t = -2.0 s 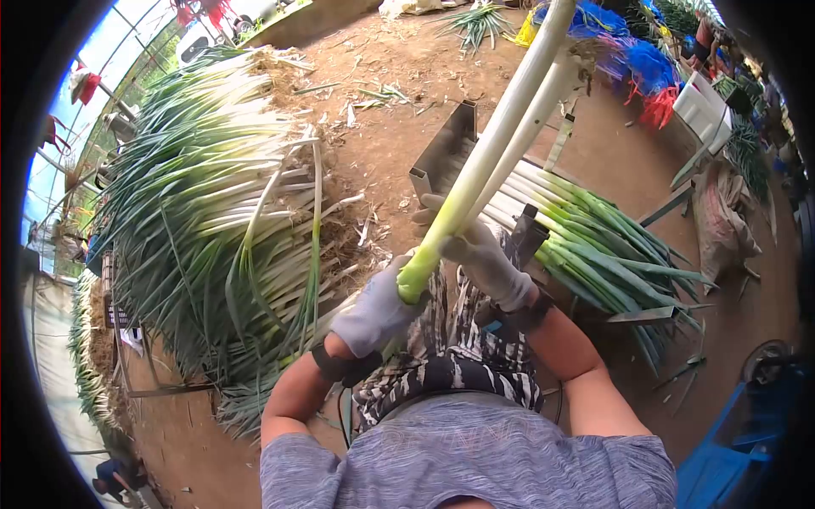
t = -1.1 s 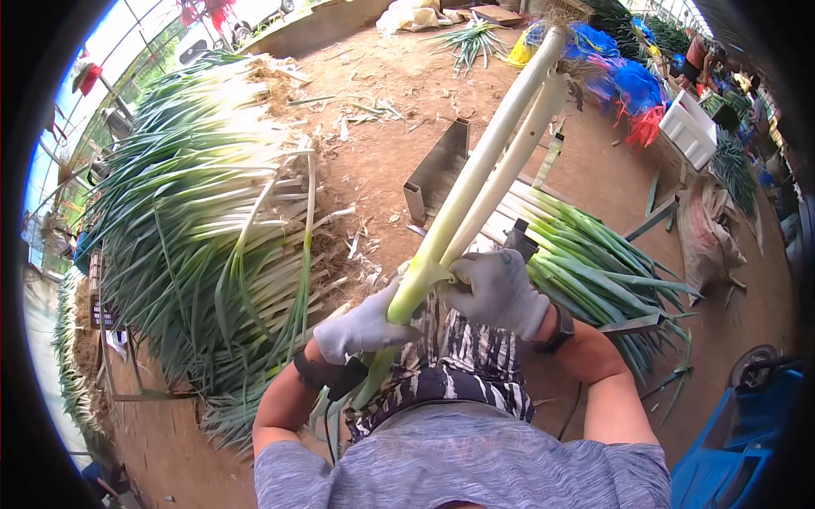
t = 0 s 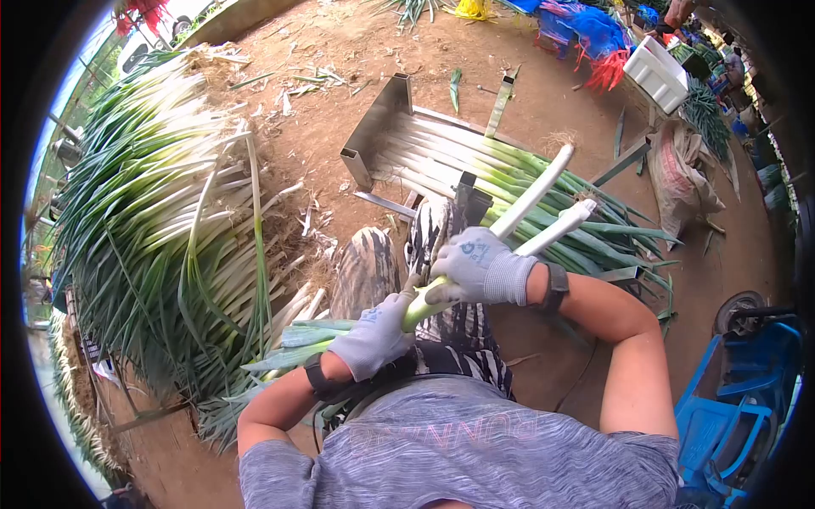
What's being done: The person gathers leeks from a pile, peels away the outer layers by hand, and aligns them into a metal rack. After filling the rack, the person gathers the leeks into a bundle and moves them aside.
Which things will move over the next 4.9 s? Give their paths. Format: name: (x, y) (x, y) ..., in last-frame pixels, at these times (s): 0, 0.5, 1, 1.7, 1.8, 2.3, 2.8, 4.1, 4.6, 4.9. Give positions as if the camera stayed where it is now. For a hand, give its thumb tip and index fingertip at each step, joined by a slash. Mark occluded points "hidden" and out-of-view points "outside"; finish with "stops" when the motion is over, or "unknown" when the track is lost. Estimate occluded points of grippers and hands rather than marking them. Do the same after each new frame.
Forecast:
pair of thick leeks: (439, 290) (438, 314) (433, 301) (450, 297) (452, 301) (448, 301) (423, 309) (436, 306) (438, 312) (439, 312)
left hand: (408, 331)/(410, 277) (412, 339)/(412, 307) (394, 333)/(397, 292) (391, 339)/(403, 295) (388, 344)/(403, 300) (397, 333)/(411, 295) (397, 331)/(409, 293) (385, 345)/(398, 309) (384, 345)/(401, 313) (385, 350)/(402, 316)
right hand: (436, 296)/(443, 268) (430, 313)/(445, 305) (613, 152)/(618, 149) (552, 239)/(556, 228) (565, 229)/(565, 226) (639, 208)/(645, 172) (440, 312)/(443, 307) (537, 256)/(529, 244) (535, 242)/(537, 244) (630, 153)/(632, 152)

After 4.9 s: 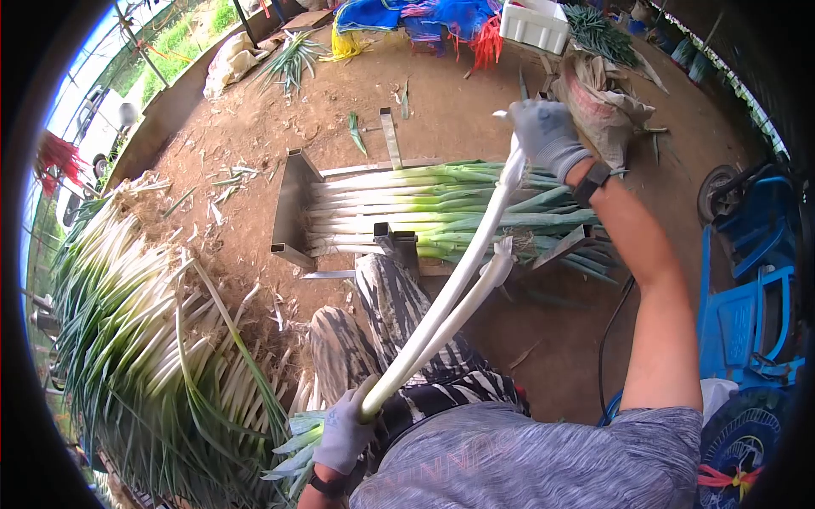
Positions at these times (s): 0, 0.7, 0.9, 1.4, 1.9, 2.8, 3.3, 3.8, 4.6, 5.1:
pair of thick leeks: (407, 360) (395, 355) (401, 357) (369, 340) (378, 352) (335, 350) (266, 290) outside (435, 90) (418, 173)
left hand: (376, 412)/(375, 378) (375, 404)/(369, 374) (378, 405)/(374, 378) (368, 396)/(364, 372) (374, 407)/(376, 381) (346, 410)/(345, 371) (300, 351)/(296, 304) (236, 249)/(192, 195) (354, 251)/(349, 239) (355, 186)/(350, 184)
right hand: (522, 121)/(523, 119) (488, 248)/(491, 235) (495, 250)/(498, 242) (600, 205)/(608, 181) (507, 234)/(505, 224) (324, 308)/(297, 298) (236, 313)/(229, 258) unknown

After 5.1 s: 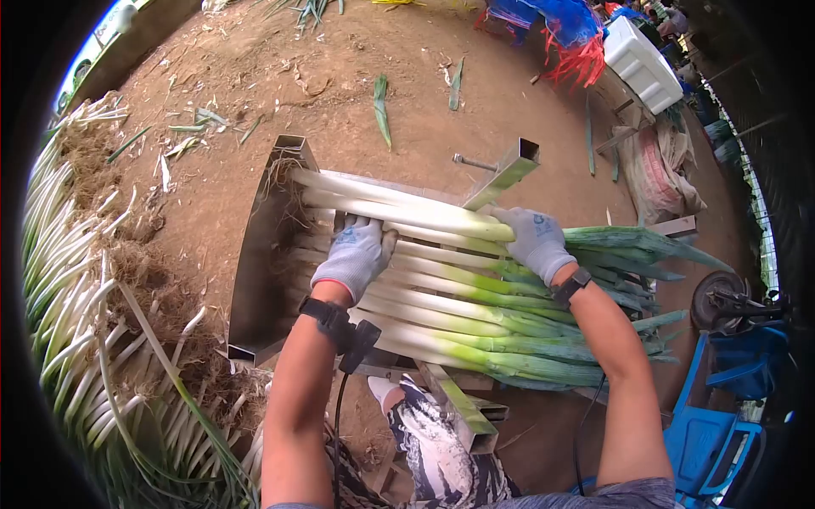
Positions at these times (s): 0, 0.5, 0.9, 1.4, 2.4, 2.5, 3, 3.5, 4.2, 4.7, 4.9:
pair of thick leeks: (484, 228) (476, 233) (484, 235) (481, 271) (476, 257) (475, 258) (475, 260) (470, 260) (499, 269) (488, 230) (481, 231)
left hand: (390, 234)/(378, 218) (391, 225)/(382, 215) (386, 232)/(376, 216) (385, 233)/(375, 212) (384, 239)/(369, 216) (384, 238)/(369, 215) (385, 233)/(367, 208) (381, 230)/(360, 202) (377, 237)/(358, 205) (357, 213)/(351, 217) (358, 211)/(347, 211)
right hand: (514, 237)/(501, 216) (498, 245)/(490, 222) (510, 246)/(496, 219) (498, 329)/(497, 290) (508, 242)/(517, 233) (508, 244)/(514, 234) (502, 236)/(501, 233) (497, 232)/(499, 231) (520, 312)/(516, 278) (511, 239)/(508, 212) (505, 242)/(502, 217)

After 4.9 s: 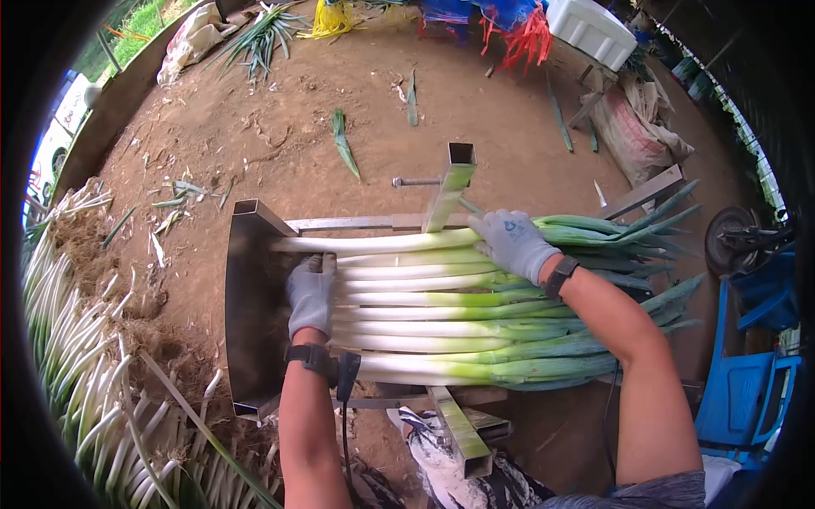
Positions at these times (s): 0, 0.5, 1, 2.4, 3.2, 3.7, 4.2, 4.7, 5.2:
pair of thick leeks: (458, 242) (454, 244) (439, 227) (452, 217) stops
pair of thin leeks: (168, 426) (168, 426) (168, 426) (186, 500) outside outside outside hidden hidden
left hand: (331, 253)/(322, 255) (322, 243)/(309, 253) (335, 422)/(322, 381) outside/(179, 502) outside outside outside outside outside
right hand: (486, 247)/(476, 223) (477, 244)/(470, 224) (470, 249)/(464, 220) (427, 450)/(425, 425) (415, 460)/(411, 440) (420, 438)/(418, 417) (448, 403)/(451, 378) (429, 427)/(430, 404) outside

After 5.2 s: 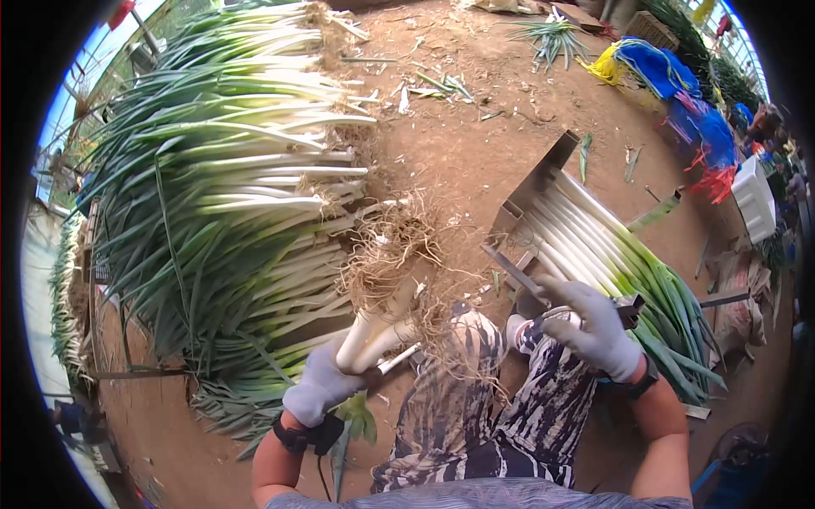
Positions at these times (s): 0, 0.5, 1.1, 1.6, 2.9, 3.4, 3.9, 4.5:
bunch of leeks with roots: (359, 350) (433, 362) (440, 351) (447, 343) (351, 352) hidden (756, 251) (627, 260)
left hand: (381, 372)/(365, 336) (454, 405)/(452, 374) (460, 382)/(449, 344) (463, 384)/(448, 351) (369, 248)/(339, 149) unknown
right hand: (549, 326)/(547, 282) (441, 379)/(433, 355) (481, 333)/(479, 311) (509, 310)/(509, 282) (387, 399)/(430, 202) unknown

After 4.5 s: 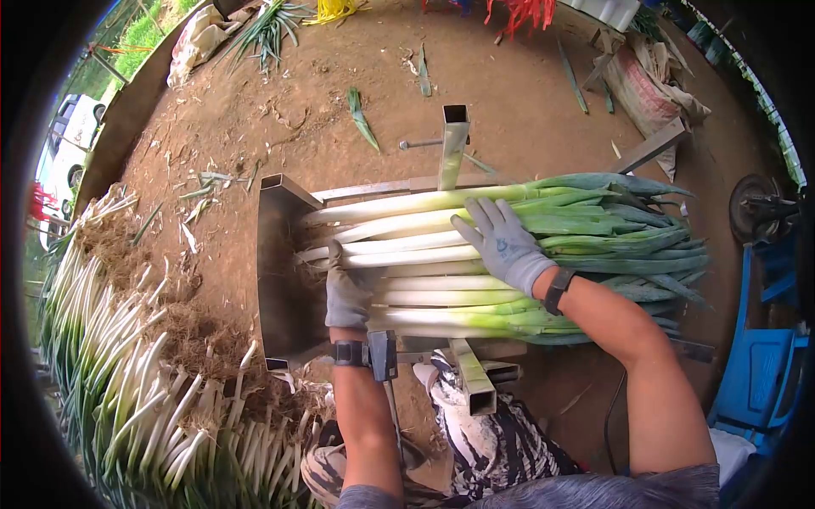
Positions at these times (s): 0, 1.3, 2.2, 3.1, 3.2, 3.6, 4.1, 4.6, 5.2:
bunch of leeks with roots: (478, 223) (487, 290) (500, 257) (502, 265) (497, 258) (473, 270) (478, 280) (502, 283) (524, 288)
left hand: (331, 244)/(359, 237) (370, 363)/(349, 328) (354, 343)/(357, 325) (340, 316)/(336, 301) (358, 322)/(358, 308) (387, 361)/(384, 336) (381, 363)/(377, 334) (377, 352)/(373, 331) (366, 339)/(369, 321)
right hand: (480, 247)/(456, 216) (559, 322)/(555, 310) (514, 335)/(502, 313) (532, 279)/(515, 259) (524, 289)/(511, 266) (522, 322)/(515, 303) (576, 320)/(558, 292) (527, 332)/(514, 306) (567, 331)/(554, 312)

